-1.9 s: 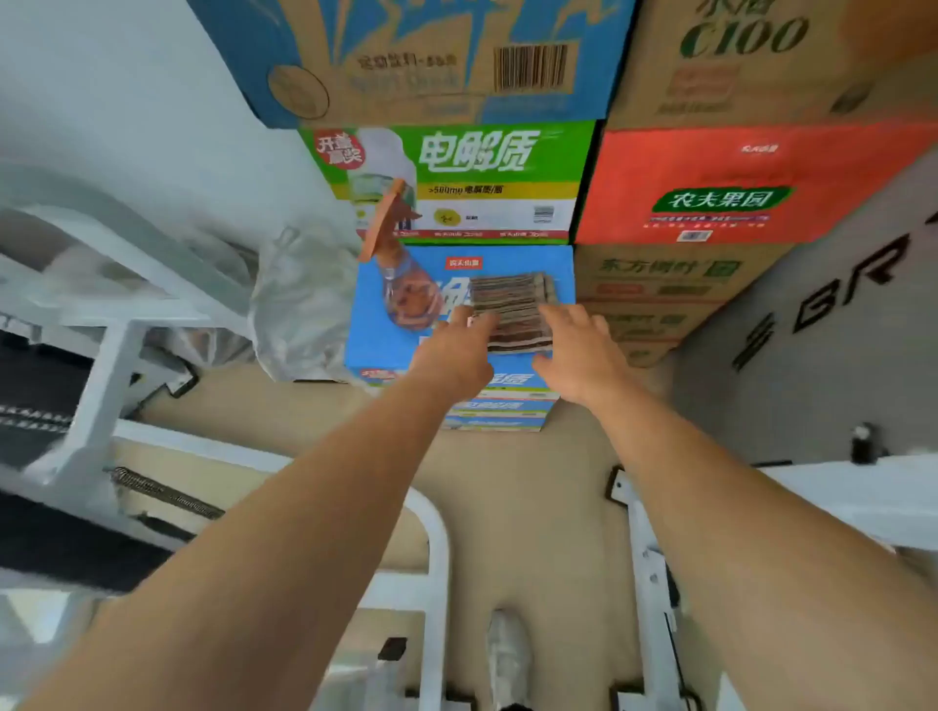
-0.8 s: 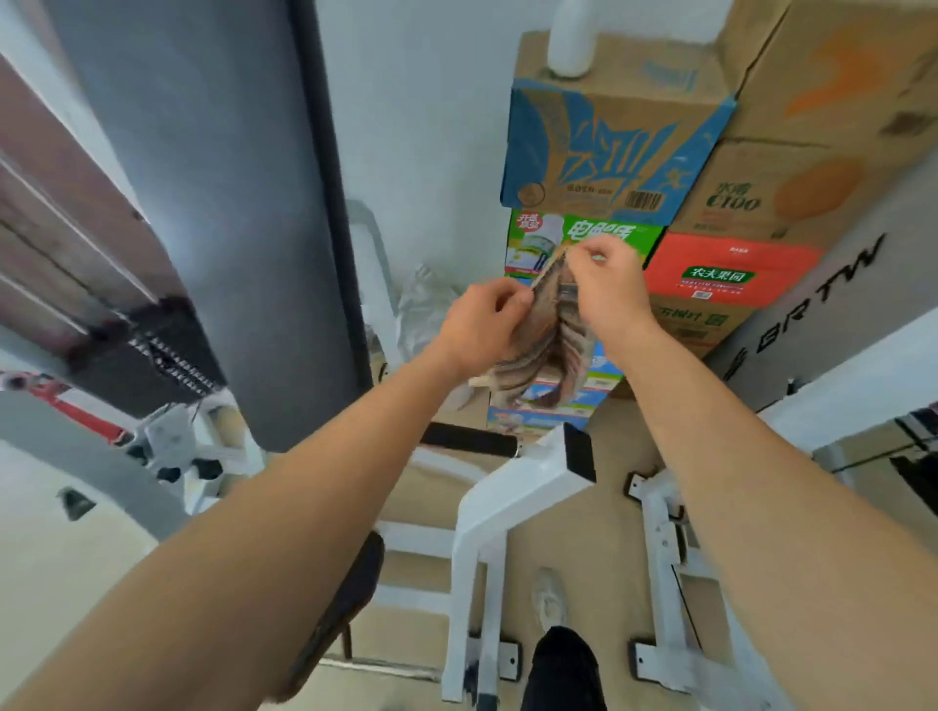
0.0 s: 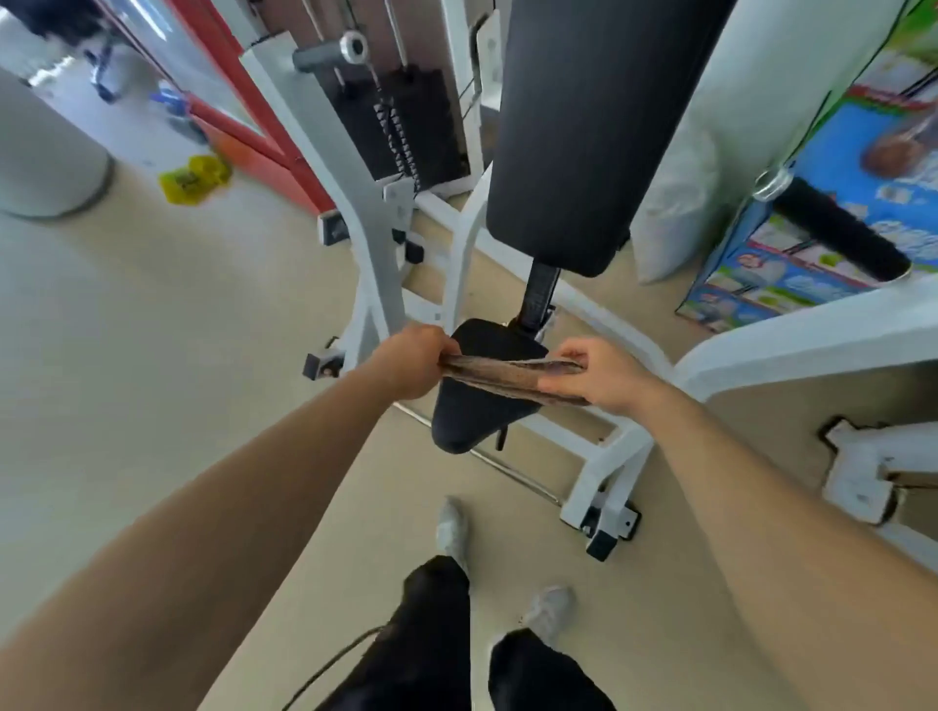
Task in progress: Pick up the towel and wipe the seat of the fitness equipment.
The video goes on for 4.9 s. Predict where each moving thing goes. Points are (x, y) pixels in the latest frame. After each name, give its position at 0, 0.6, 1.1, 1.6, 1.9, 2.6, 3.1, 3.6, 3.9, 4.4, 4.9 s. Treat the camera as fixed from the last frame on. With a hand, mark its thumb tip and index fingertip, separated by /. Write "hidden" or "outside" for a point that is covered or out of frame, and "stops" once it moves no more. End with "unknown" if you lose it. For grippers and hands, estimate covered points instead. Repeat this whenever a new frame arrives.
striped towel: (510, 377) (492, 318) (485, 361) (496, 352) (494, 365) (503, 368) (485, 391) (502, 343) (463, 342) (533, 359) (479, 339)
left hand: (443, 361)/(459, 371) (435, 305)/(460, 303) (459, 363)/(460, 362) (488, 350)/(483, 328) (488, 366)/(484, 342) (494, 372)/(491, 350) (470, 400)/(472, 377) (497, 333)/(498, 324) (459, 329)/(459, 333) (532, 346)/(532, 339) (478, 324)/(476, 325)
right hand: (535, 385)/(541, 376) (520, 321)/(520, 329) (499, 384)/(509, 388) (496, 355)/(514, 340) (493, 370)/(514, 354) (505, 374)/(528, 358) (476, 406)/(501, 392) (504, 341)/(522, 333) (465, 326)/(471, 319) (538, 354)/(549, 355) (480, 329)/(487, 320)

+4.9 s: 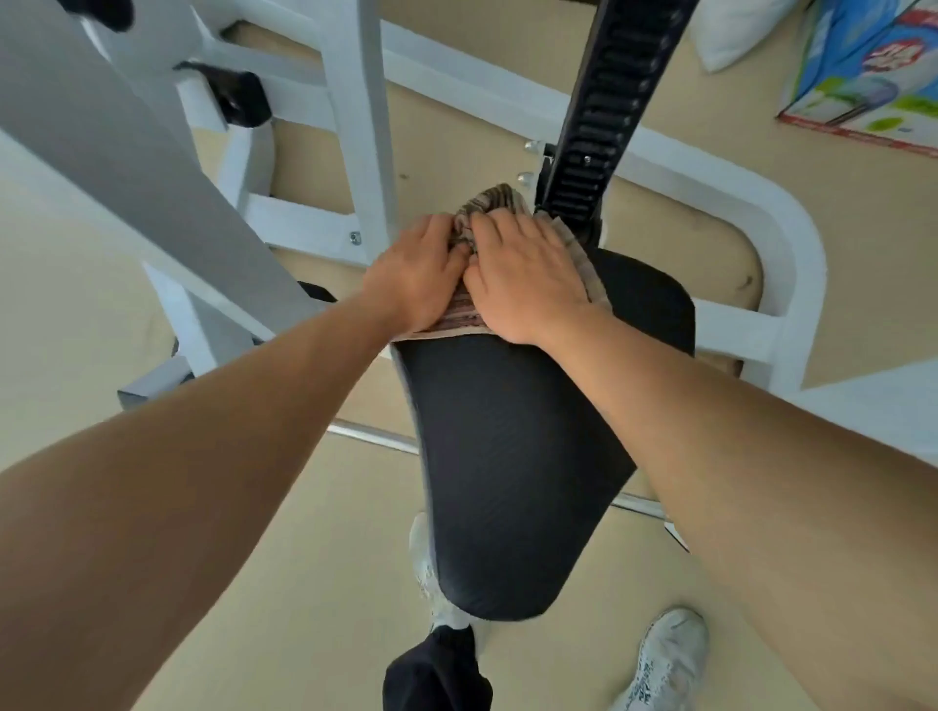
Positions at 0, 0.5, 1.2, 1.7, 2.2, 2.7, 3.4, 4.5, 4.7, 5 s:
striped towel: (472, 279) (445, 307) (437, 350) (481, 538) (477, 510) (555, 495) (641, 399) (648, 366) (646, 371) (546, 515)
left hand: (459, 242)/(451, 243) (409, 308)/(411, 282) (398, 372)/(396, 344) (487, 610)/(434, 551) (438, 556)/(443, 501) (547, 522)/(555, 445) (644, 451)/(655, 381) (668, 383)/(675, 319) (651, 407)/(654, 340) (514, 606)/(519, 521)
right hand: (472, 255)/(476, 223) (439, 314)/(439, 258) (423, 375)/(416, 308) (520, 609)/(490, 536) (474, 574)/(455, 537) (551, 572)/(598, 509) (668, 427)/(682, 391) (692, 350)/(676, 325) (682, 375)/(680, 339) (557, 566)/(590, 506)

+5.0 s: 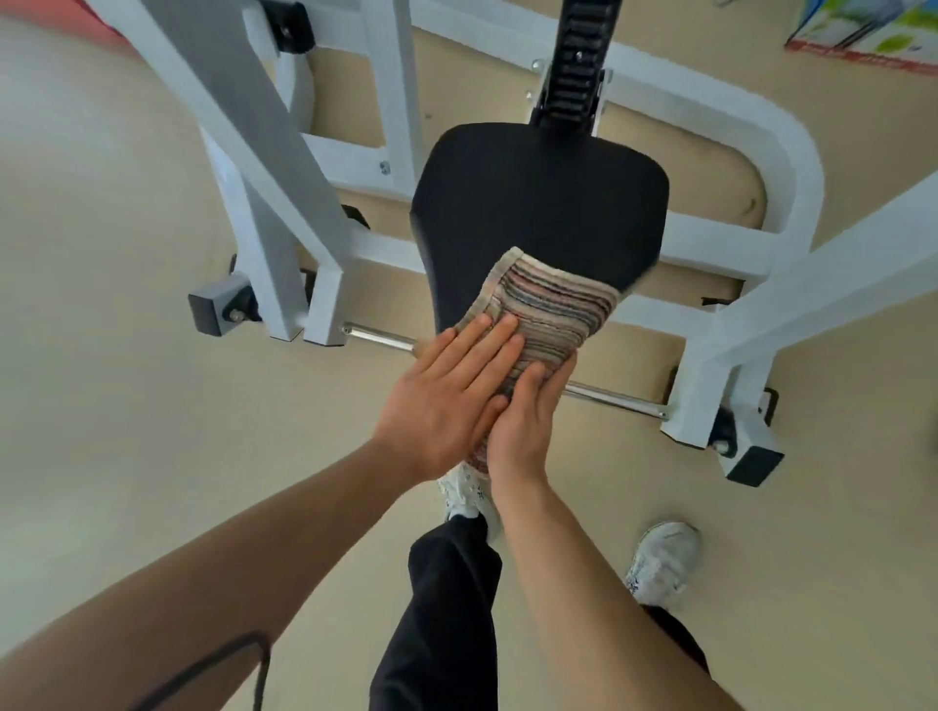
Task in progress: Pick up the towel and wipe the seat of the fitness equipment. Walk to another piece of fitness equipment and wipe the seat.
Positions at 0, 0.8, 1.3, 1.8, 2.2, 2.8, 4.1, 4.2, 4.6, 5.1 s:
striped towel: (531, 330) (511, 312) (815, 667) hidden hidden hidden hidden hidden hidden hidden
left hand: (503, 395)/(510, 337) (480, 349)/(435, 301) outside unknown
right hand: (536, 361)/(569, 335) (508, 360)/(539, 310) (887, 555)/(809, 438) unknown

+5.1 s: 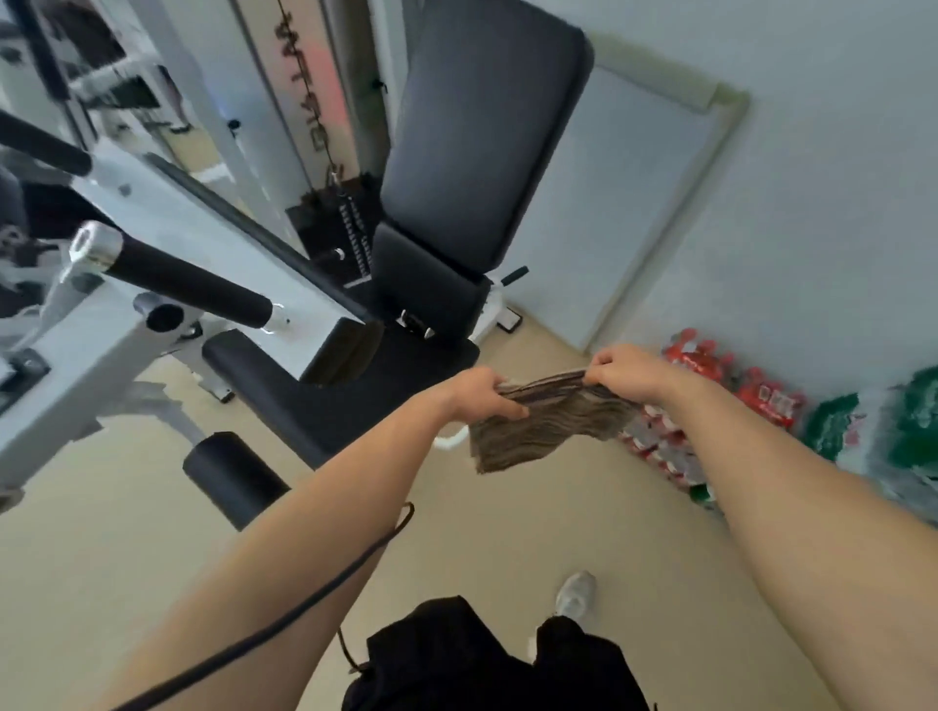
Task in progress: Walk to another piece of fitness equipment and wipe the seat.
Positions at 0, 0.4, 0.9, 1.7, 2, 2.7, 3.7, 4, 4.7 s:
striped towel: (545, 416) (495, 353) (354, 232) (361, 350) (332, 334) (265, 349) (377, 426) (337, 410) (411, 360)
left hand: (527, 416)/(518, 412) (478, 362)/(479, 369) (334, 258)/(328, 252) (360, 347)/(333, 343) (332, 337)/(305, 333) (247, 339)/(216, 336) (390, 440)/(357, 450) (334, 415)/(295, 421) (413, 357)/(390, 347)
right hand: (584, 383)/(587, 390) (517, 335)/(529, 339) (384, 226)/(378, 229) (372, 354)/(362, 334) (342, 335)/(332, 317) (257, 333)/(239, 320) (399, 431)/(371, 420) (344, 407)/(319, 396) (426, 367)/(423, 346)

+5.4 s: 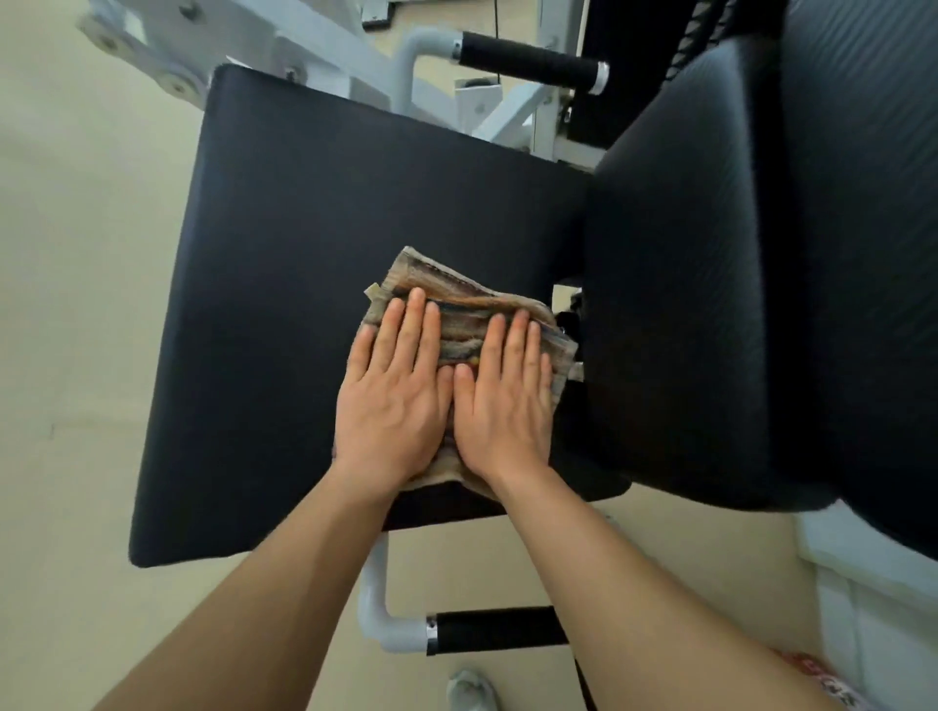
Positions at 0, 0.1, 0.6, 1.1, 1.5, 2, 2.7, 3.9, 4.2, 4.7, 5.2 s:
striped towel: (457, 359) (466, 301) (487, 198) (389, 153) (512, 186) (586, 228) (565, 187) (282, 90) (321, 98) (403, 138) (419, 397)
left hand: (446, 365)/(423, 307) (455, 303)/(428, 247) (482, 146)/(466, 150) (374, 121)/(359, 107) (500, 134)/(487, 159) (628, 175)/(603, 214) (566, 142)/(541, 170) (263, 73)/(266, 101) (290, 76)/(282, 108) (387, 165)/(363, 119) (383, 436)/(355, 367)
right hand: (466, 364)/(506, 316) (475, 303)/(513, 257) (503, 151)/(520, 163) (391, 119)/(402, 125) (514, 143)/(523, 170) (625, 197)/(613, 222) (577, 163)/(557, 182) (296, 69)/(289, 85) (323, 71)/(319, 92) (435, 160)/(425, 127) (432, 462)/(444, 402)

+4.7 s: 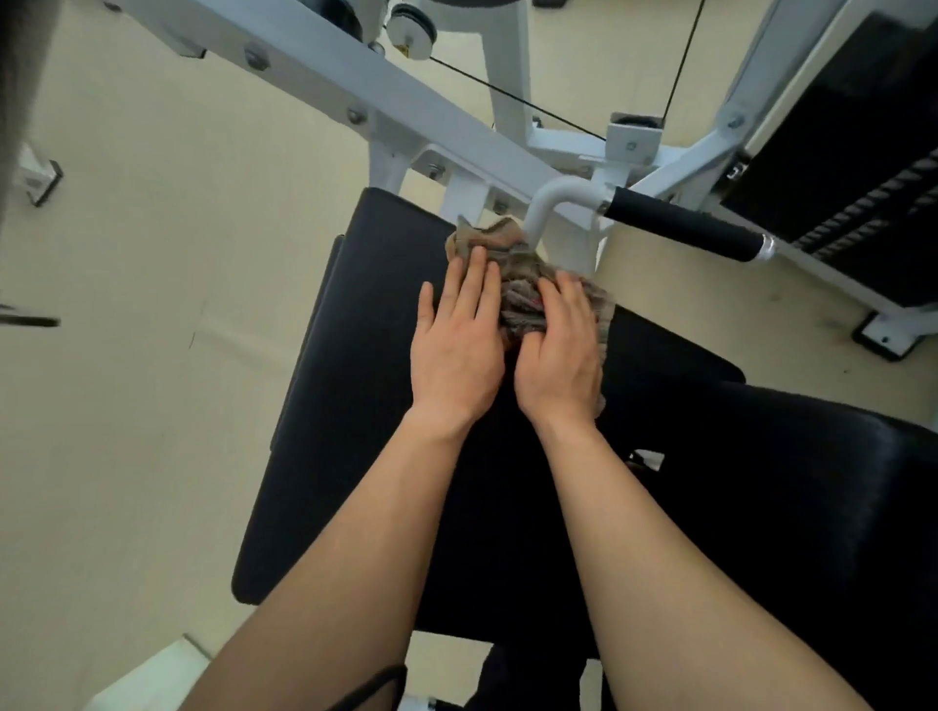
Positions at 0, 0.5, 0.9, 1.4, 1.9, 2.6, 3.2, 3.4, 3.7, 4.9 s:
striped towel: (520, 293) (467, 545) (544, 632) (596, 646) (586, 640) (461, 609) (336, 605) (409, 595) (266, 604) (299, 514)
left hand: (497, 319)/(487, 265) (429, 567)/(421, 502) (511, 660)/(525, 597) (532, 680)/(575, 648) (513, 689)/(565, 647) (415, 642)/(469, 599) (291, 625)/(355, 581) (382, 606)/(434, 580) (222, 606)/(274, 579) (240, 466)/(265, 416)
right hand: (544, 327)/(546, 279) (463, 608)/(488, 551) (525, 662)/(580, 649) (637, 666)/(633, 635) (621, 643)/(645, 626) (531, 635)/(557, 642) (345, 622)/(404, 628) (419, 642)/(469, 632) (252, 621)/(317, 622) (247, 468)/(274, 431)

